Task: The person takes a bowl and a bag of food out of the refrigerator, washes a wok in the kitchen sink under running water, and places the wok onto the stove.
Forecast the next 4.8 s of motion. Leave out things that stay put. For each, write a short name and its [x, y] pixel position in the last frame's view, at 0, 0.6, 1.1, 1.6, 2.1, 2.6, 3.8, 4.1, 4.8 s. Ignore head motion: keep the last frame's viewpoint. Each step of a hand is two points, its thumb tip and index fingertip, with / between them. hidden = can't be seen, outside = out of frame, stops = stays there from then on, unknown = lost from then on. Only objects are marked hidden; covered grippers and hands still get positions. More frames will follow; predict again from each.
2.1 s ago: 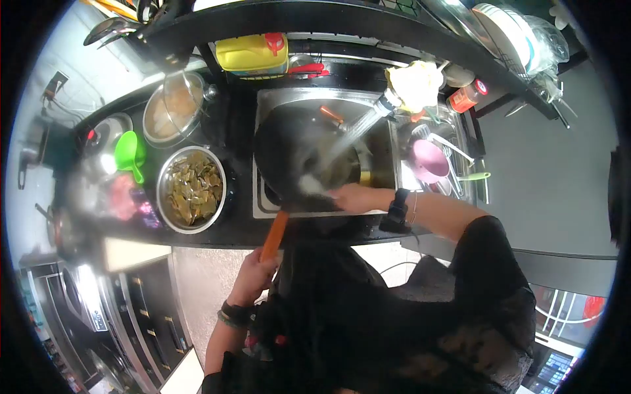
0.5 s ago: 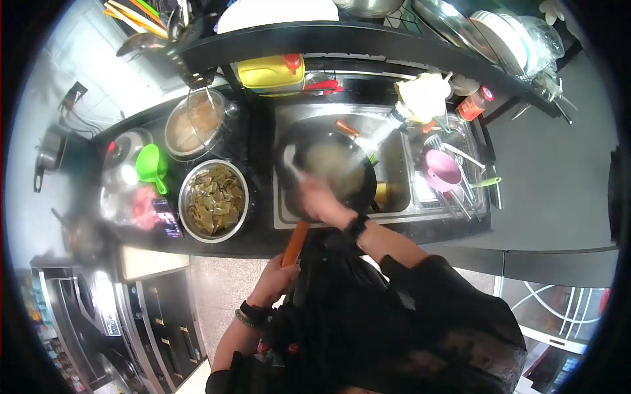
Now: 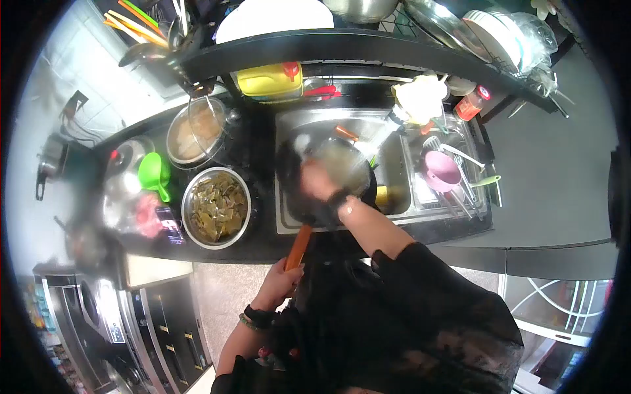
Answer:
black wok with orange handle: [322, 177] [330, 174] [331, 172] [329, 171] [328, 173] [330, 172] [336, 169] stops
dish brush with white head: [303, 149] [328, 158] [317, 162] [305, 158] [305, 170] [320, 172] [373, 180] [378, 182] [356, 194]
left hand: [303, 270]/[301, 266] [310, 251]/[312, 251] [317, 254]/[316, 252] [317, 255]/[319, 252] [317, 256]/[317, 253] [317, 256]/[317, 253] [317, 253]/[318, 250] [323, 251]/[319, 250] [312, 276]/[302, 269]
right hand: [305, 169]/[300, 170] [340, 191]/[338, 191] [329, 195]/[325, 191] [317, 185]/[314, 181] [324, 189]/[316, 184] [339, 199]/[335, 194] [392, 198]/[385, 190] [395, 199]/[394, 191] [378, 213]/[374, 204]

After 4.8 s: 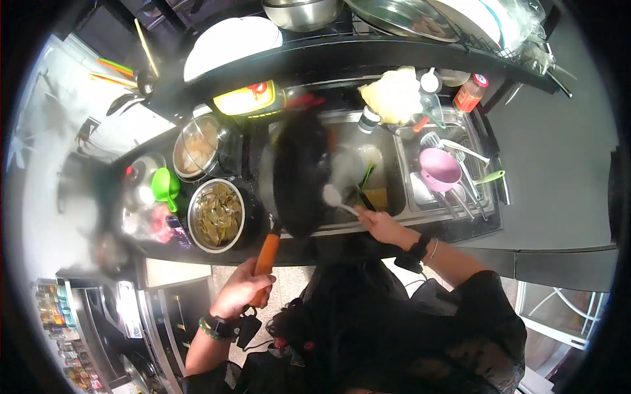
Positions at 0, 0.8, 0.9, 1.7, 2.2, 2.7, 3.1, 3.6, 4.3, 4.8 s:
black wok with orange handle: [299, 175] [294, 190] [294, 190] [284, 193] [284, 191] [282, 190] [285, 192] stops
dish brush with white head: [337, 200] [287, 221] [267, 205] [316, 189] [277, 160] [292, 222] [293, 154] [282, 217] [271, 197] [276, 206]
right hand: [360, 218]/[357, 209] [322, 233]/[309, 223] [302, 219]/[294, 210] [341, 210]/[336, 199] [287, 171]/[291, 175] [327, 229]/[316, 221] [333, 159]/[318, 151] [312, 225]/[304, 214] [300, 215]/[297, 208] [305, 219]/[301, 213]

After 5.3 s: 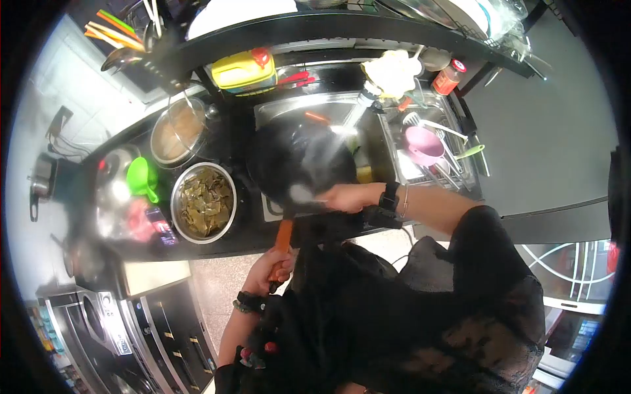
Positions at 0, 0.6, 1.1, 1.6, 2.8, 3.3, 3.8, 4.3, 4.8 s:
black wok with orange handle: [300, 164] [320, 151] [323, 138] [309, 159] [310, 165] stops
dish brush with white head: [305, 196] [375, 151] [376, 152] [380, 159] stops
left hand: [288, 255]/[290, 251] [309, 239]/[305, 237] [306, 260]/[296, 250] [309, 265]/[311, 258] [326, 268]/[322, 266] [323, 268]/[320, 265] [321, 270]/[317, 266] stops
right hand: [333, 204]/[325, 203] [386, 168]/[385, 167] [387, 172]/[386, 157] [384, 135]/[390, 124] [380, 123]/[382, 108] [380, 123]/[379, 111] [382, 123]/[382, 111] [382, 124]/[384, 109] [383, 120]/[381, 117]

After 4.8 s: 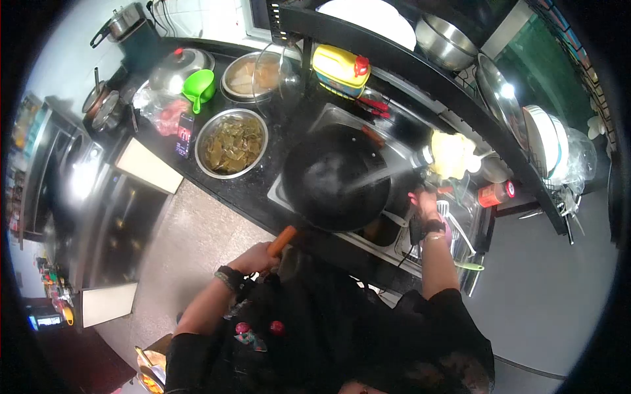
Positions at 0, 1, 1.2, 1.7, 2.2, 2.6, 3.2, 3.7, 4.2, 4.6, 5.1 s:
black wok with orange handle: [335, 178] [337, 175] [337, 175] [337, 175] [338, 175] [335, 177] [337, 177] [337, 176] [338, 177] [332, 182] [253, 209]
left hand: [279, 262]/[278, 259] [283, 256]/[281, 254] [283, 256]/[281, 253] [284, 254]/[281, 253] [283, 255]/[280, 253] [275, 256]/[278, 250] [274, 257]/[279, 252] [279, 257]/[279, 254] [285, 259]/[279, 256] [271, 272]/[273, 265] [204, 312]/[208, 301]
right hand: [419, 189]/[419, 186] [420, 184]/[417, 184] [419, 183]/[417, 183] [420, 183]/[418, 183] [421, 182]/[418, 183] [421, 182]/[418, 183] [422, 180]/[419, 183] [430, 178]/[422, 181] [370, 212]/[366, 216] [365, 222]/[366, 222] [307, 250]/[312, 252]

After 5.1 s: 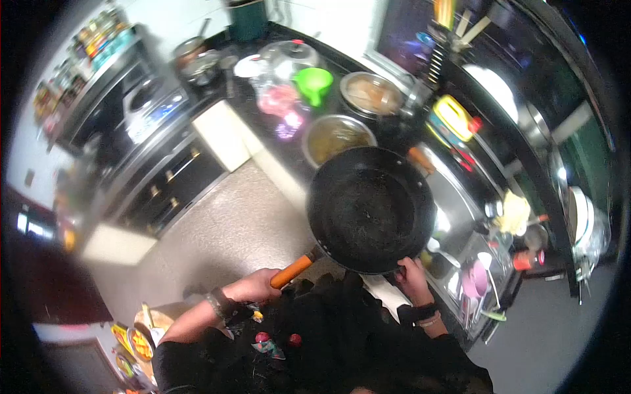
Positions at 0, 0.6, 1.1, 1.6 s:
black wok with orange handle: [370, 210] [192, 165] [137, 113] [120, 94]
left hand: [279, 293]/[285, 283] [162, 279]/[166, 270] [124, 202]/[126, 198] [103, 154]/[104, 153]
right hand: [399, 260]/[403, 262] [255, 186]/[262, 187] [175, 112]/[178, 115] [149, 91]/[151, 93]

